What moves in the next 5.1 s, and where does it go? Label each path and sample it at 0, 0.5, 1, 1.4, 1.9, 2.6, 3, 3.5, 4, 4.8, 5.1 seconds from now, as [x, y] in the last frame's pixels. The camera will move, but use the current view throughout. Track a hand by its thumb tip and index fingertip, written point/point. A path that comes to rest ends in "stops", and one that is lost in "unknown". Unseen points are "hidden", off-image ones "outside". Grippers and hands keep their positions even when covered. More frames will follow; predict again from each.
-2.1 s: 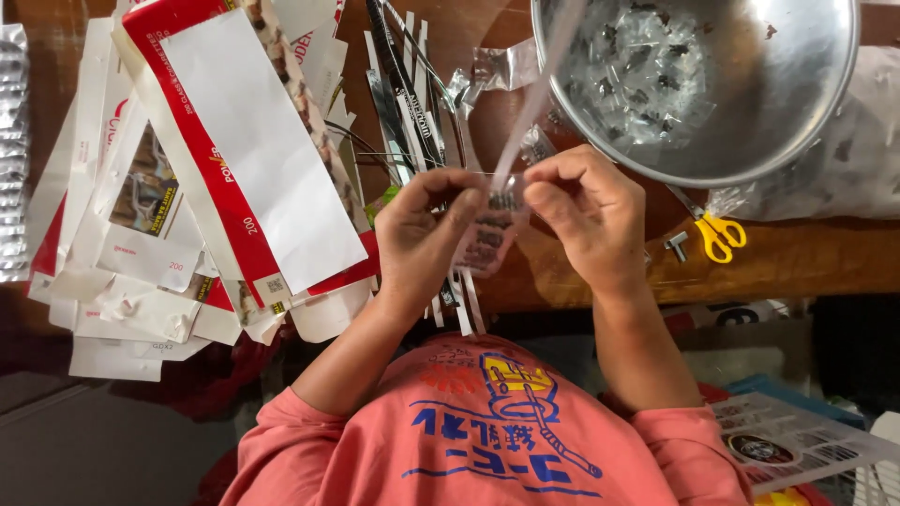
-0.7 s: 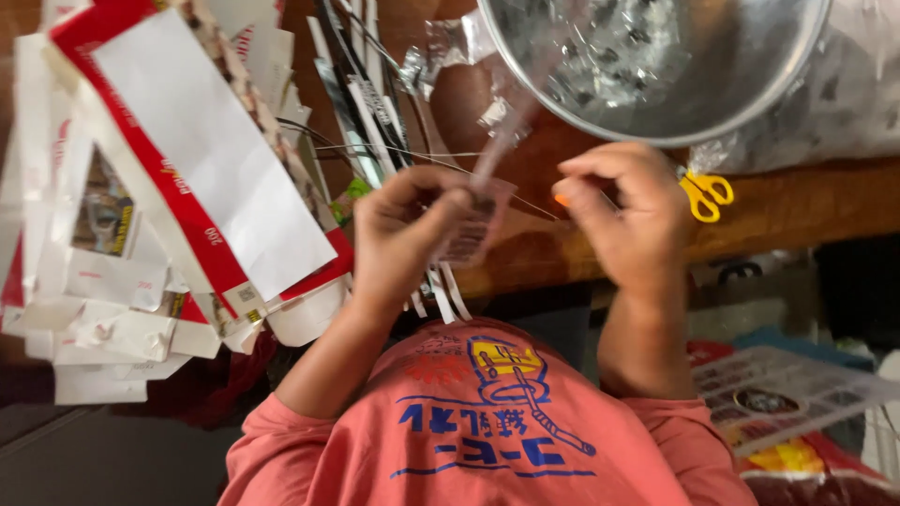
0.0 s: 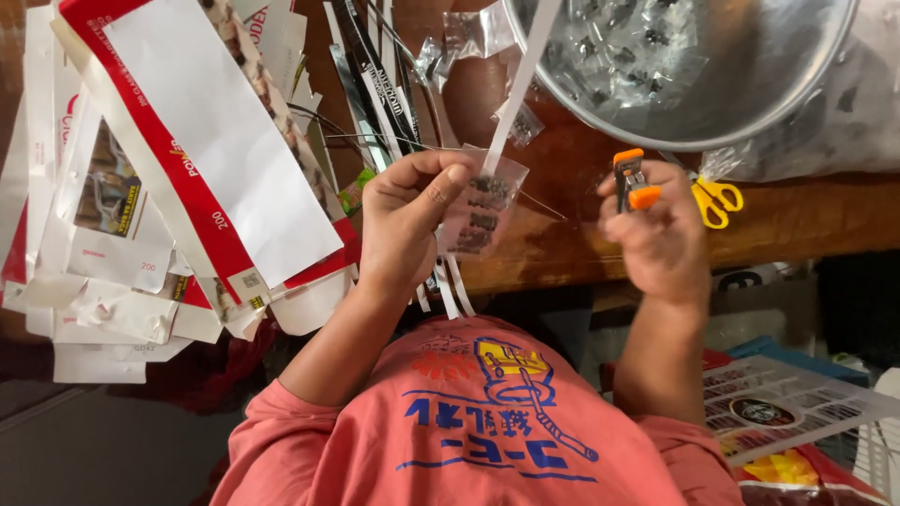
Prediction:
white paper strip with small clear packets attached: [487, 176] [520, 204] [523, 199] [525, 198] [524, 200] [535, 216] [528, 204] [421, 163] [416, 162] [509, 175] [521, 184]
small orange and metal stapler: [633, 183] [608, 181] [605, 176] [605, 175] [594, 205] [583, 214] [583, 195] [586, 195] [588, 221] stops
small clear packet of dark spice: [522, 124] [522, 124] [522, 124] [522, 124] [522, 124] [522, 124] [522, 124] [522, 124] [513, 135] [534, 195] [535, 199]
left hand: [470, 162]/[468, 149] [527, 227]/[512, 183] [514, 211]/[509, 186] [508, 197]/[504, 189] [503, 204]/[500, 193] [524, 221]/[526, 217] [523, 213]/[517, 205] [382, 140]/[348, 115] [389, 172]/[401, 151] [508, 187]/[508, 179] [522, 197]/[518, 186]
right hand: [606, 216]/[628, 176] [548, 195]/[596, 166] [558, 190]/[600, 156] [551, 194]/[590, 157] [563, 243]/[582, 169] [555, 254]/[559, 198] [551, 237]/[562, 187] [560, 177]/[576, 149] [516, 152]/[528, 146] [548, 202]/[563, 200] [543, 192]/[554, 200]

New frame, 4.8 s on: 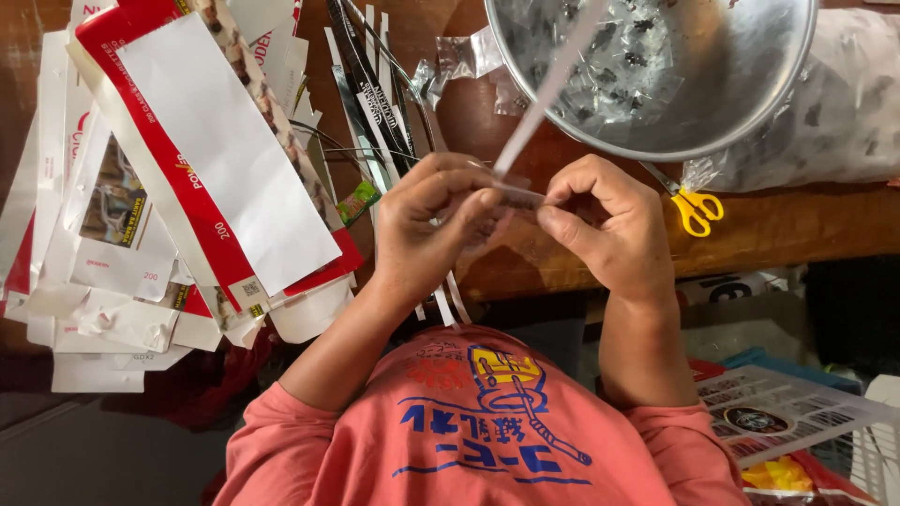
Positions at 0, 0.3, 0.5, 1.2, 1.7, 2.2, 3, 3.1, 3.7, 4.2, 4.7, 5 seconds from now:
white paper strip with small clear packets attached: [498, 180] [508, 188] [509, 187] [512, 191] [527, 183] [519, 188] [504, 168] [500, 170] [465, 157] [495, 124] [530, 112] [567, 82]
small clear packet of dark spice: [519, 195] [521, 199] [522, 198] [535, 182] [525, 177] [514, 186] [498, 164] [491, 168] [464, 160] [485, 127] [524, 127] [571, 98]
left hand: [496, 190]/[497, 183] [509, 200]/[506, 190] [512, 201]/[509, 191] [501, 202]/[491, 171] [492, 196]/[514, 169] [494, 193]/[496, 179] [464, 181]/[468, 162] [472, 181]/[470, 163] [438, 166]/[437, 159] [457, 136]/[461, 135] [466, 126]/[490, 114] [526, 77]/[534, 73]
right hand: [534, 205]/[549, 204] [530, 195]/[540, 203] [529, 199]/[539, 200] [554, 176]/[560, 178] [539, 169]/[547, 171] [530, 179]/[538, 180] [513, 149]/[522, 158] [505, 155]/[515, 165] [521, 127]/[491, 134] [486, 112]/[497, 116] [522, 85]/[557, 112] [559, 33]/[597, 67]

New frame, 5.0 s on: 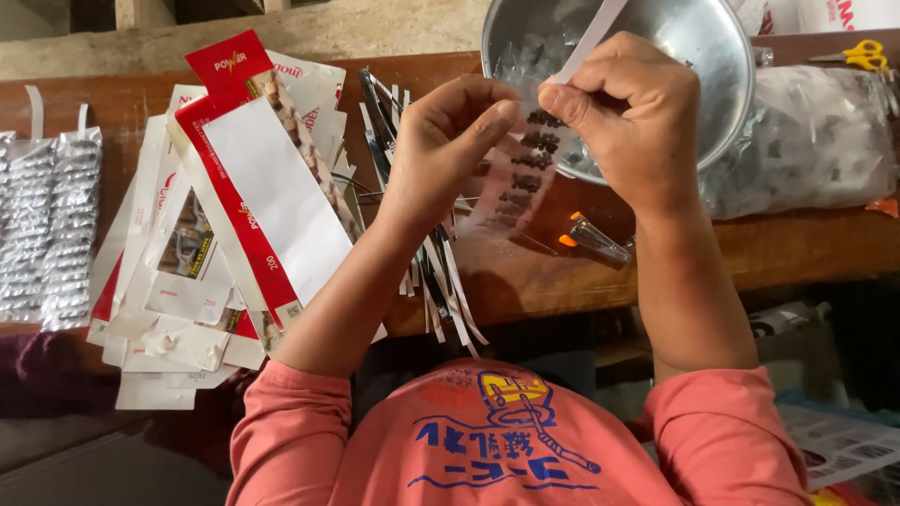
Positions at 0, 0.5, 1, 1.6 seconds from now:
white paper strip with small clear packets attached: [544, 112] [555, 118] [553, 109] [507, 54]
small clear packet of dark spice: [541, 112] [554, 120] [554, 112] [513, 51]
left hand: [514, 107]/[521, 107] [528, 123]/[529, 120] [522, 115]/[521, 117] [471, 68]/[473, 62]
right hand: [537, 83]/[566, 103] [549, 99]/[570, 112] [669, 79]/[594, 71] [576, 109]/[582, 81]

